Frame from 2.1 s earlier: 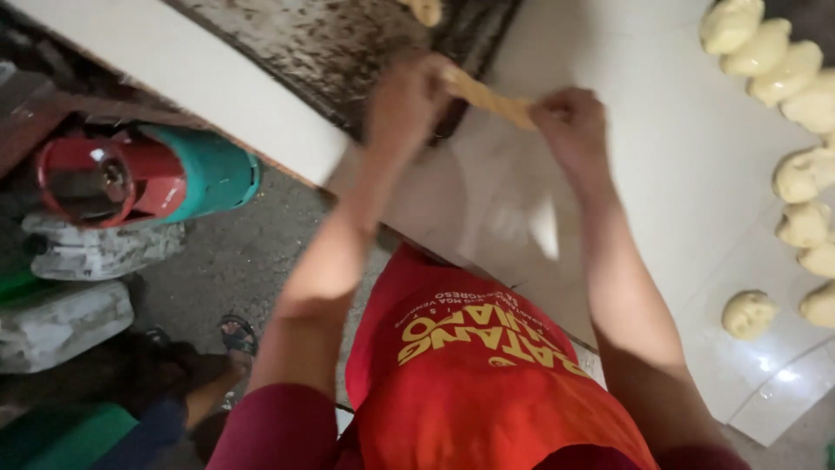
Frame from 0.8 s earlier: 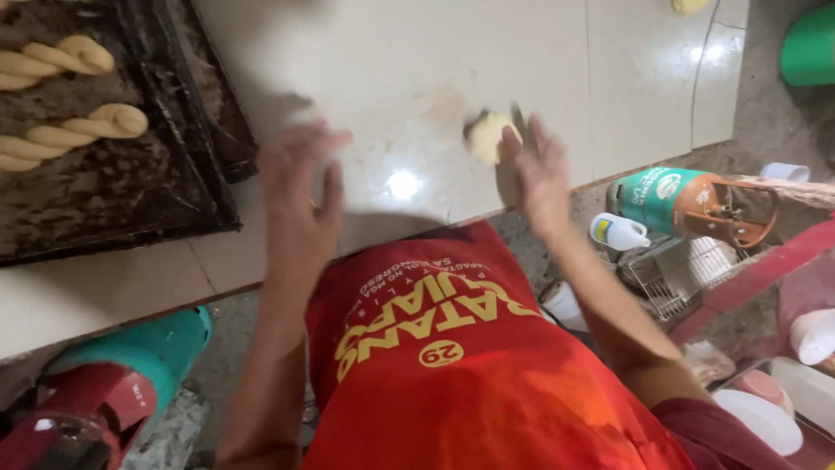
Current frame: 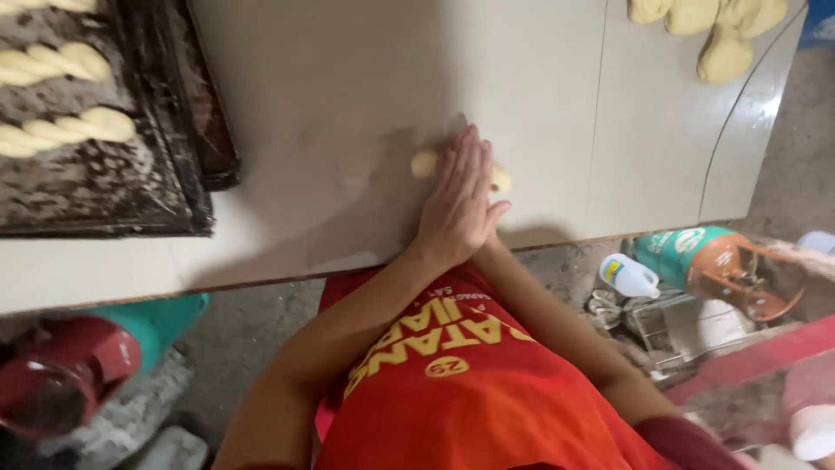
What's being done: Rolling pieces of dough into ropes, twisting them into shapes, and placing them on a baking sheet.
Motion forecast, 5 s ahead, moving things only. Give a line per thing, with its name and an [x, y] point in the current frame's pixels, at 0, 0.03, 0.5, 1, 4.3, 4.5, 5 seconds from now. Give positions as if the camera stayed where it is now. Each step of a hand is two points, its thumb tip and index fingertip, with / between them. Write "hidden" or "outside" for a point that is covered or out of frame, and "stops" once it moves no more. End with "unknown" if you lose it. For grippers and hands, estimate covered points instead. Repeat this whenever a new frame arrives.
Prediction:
twisted dough piece: [461, 171] [463, 174] [457, 113] [433, 126] [460, 186] [481, 192] [449, 138]
left hand: [507, 200]/[483, 140] [510, 192]/[483, 138] [450, 93]/[422, 59] [401, 140]/[381, 111] [359, 191]/[324, 173] [449, 231]/[433, 196] [398, 163]/[356, 148]
right hand: [434, 112]/[459, 61] [436, 116]/[457, 66] [454, 141]/[429, 88] [472, 118]/[472, 72] [572, 191]/[583, 151] [512, 253]/[511, 209] [515, 80]/[553, 25]

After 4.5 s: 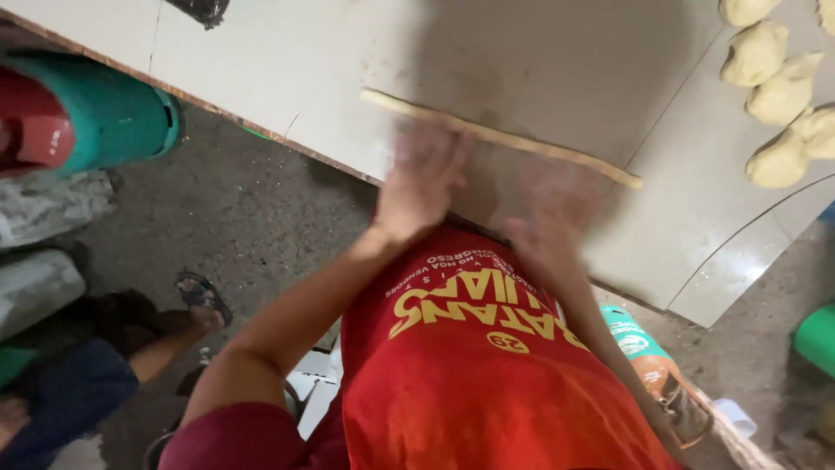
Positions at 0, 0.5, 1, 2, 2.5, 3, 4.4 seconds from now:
twisted dough piece: [502, 137] [504, 66] [527, 65] [498, 150] [515, 145] [523, 145] [516, 142]
left hand: [447, 166]/[454, 118] [439, 69]/[410, 22] [437, 30]/outside [430, 65]/[418, 20] [393, 41]/outside [391, 48]/[368, 5] [452, 119]/[441, 118]
right hand: [494, 221]/[516, 181] [594, 57]/[659, 24] [608, 134]/[649, 93] [590, 136]/[625, 127] unknown

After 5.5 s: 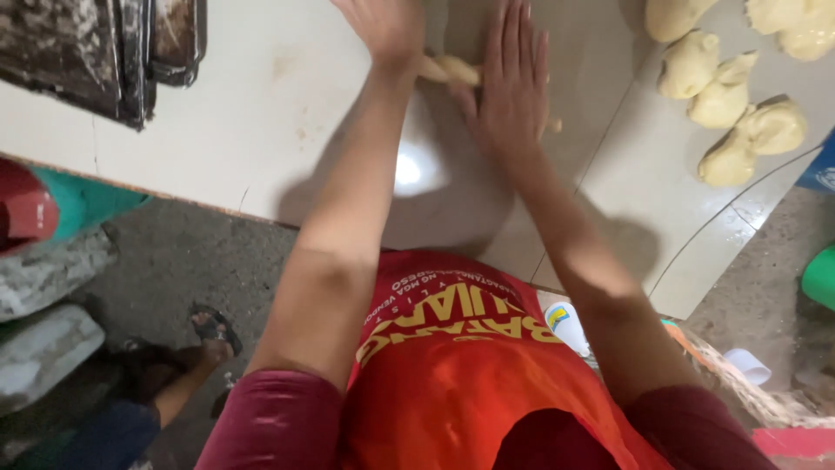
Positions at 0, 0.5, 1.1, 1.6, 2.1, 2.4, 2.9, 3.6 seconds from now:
twisted dough piece: [457, 70] [481, 65] [480, 61] [493, 60] [354, 49] [29, 31] stops
right hand: [447, 82]/[498, 17] [545, 104]/[557, 98] [545, 118]/[520, 77] [584, 88]/[566, 70] [401, 67]/[397, 56] [74, 47]/[87, 52] [418, 3]/outside [464, 198]/[458, 175]

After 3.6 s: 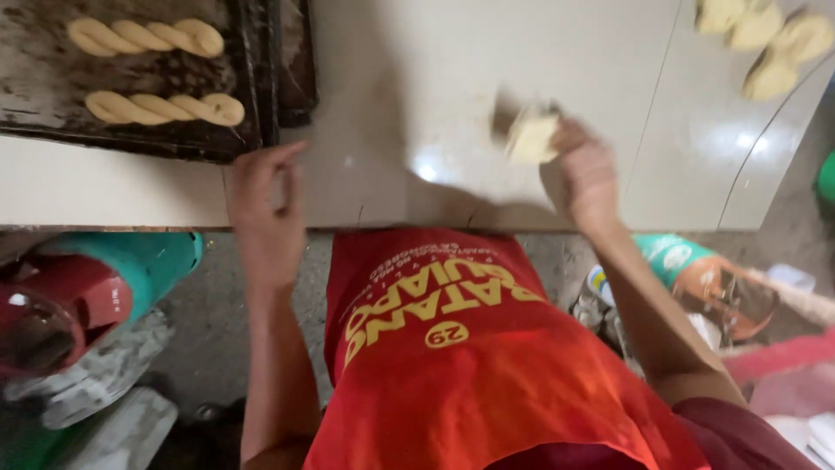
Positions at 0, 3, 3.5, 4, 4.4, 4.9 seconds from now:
twisted dough piece: [532, 136] [552, 98] [542, 117] [541, 169] [543, 96] [541, 100]
left hand: [284, 169]/[296, 143] [486, 79]/[451, 47] [459, 98]/[425, 63] [529, 201]/[537, 171] [472, 96]/[438, 67] [459, 96]/[428, 53]

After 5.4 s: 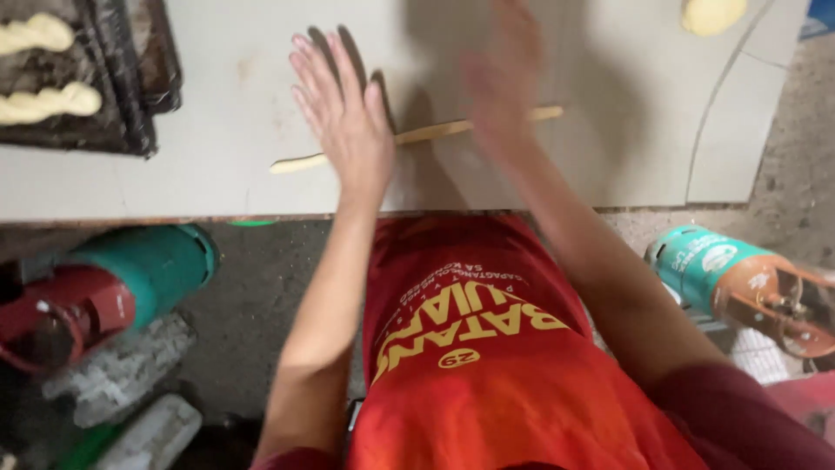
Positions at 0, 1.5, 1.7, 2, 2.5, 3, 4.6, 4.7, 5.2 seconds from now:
twisted dough piece: [424, 133] [452, 145] [444, 109] [458, 159] [532, 126] [436, 118] hidden [394, 15] [415, 5]
left hand: [376, 87]/[331, 42] [308, 116]/[253, 83] [291, 81]/[240, 49] [367, 173]/[310, 132] [475, 166]/[474, 132] [394, 149]/[386, 149] unknown
right hand: [470, 65]/[488, 18] [567, 105]/[626, 74] unknown

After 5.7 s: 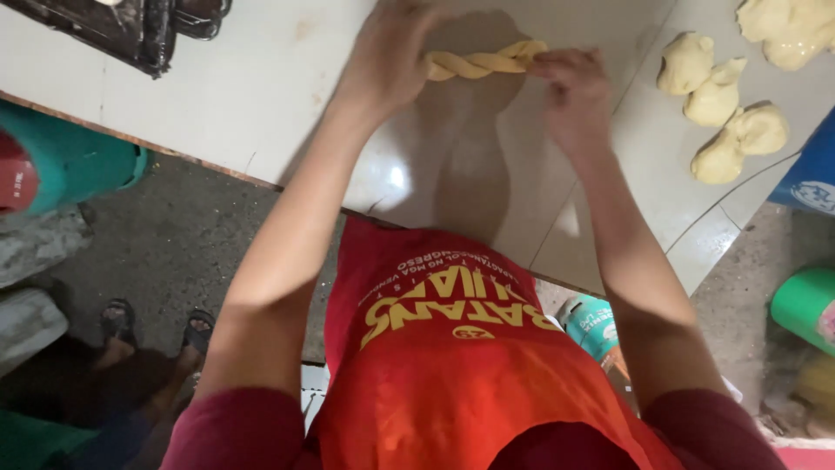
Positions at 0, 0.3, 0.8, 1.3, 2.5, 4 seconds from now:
twisted dough piece: [483, 63] [479, 62] outside outside outside hidden
dark metal baking sheet: [104, 29] [104, 29] [104, 29] [104, 29] outside outside
left hand: [438, 69]/[462, 10] [438, 81]/[425, 45] outside outside outside outside
right hand: [560, 80]/[527, 61] [526, 53]/[539, 35] outside outside outside outside

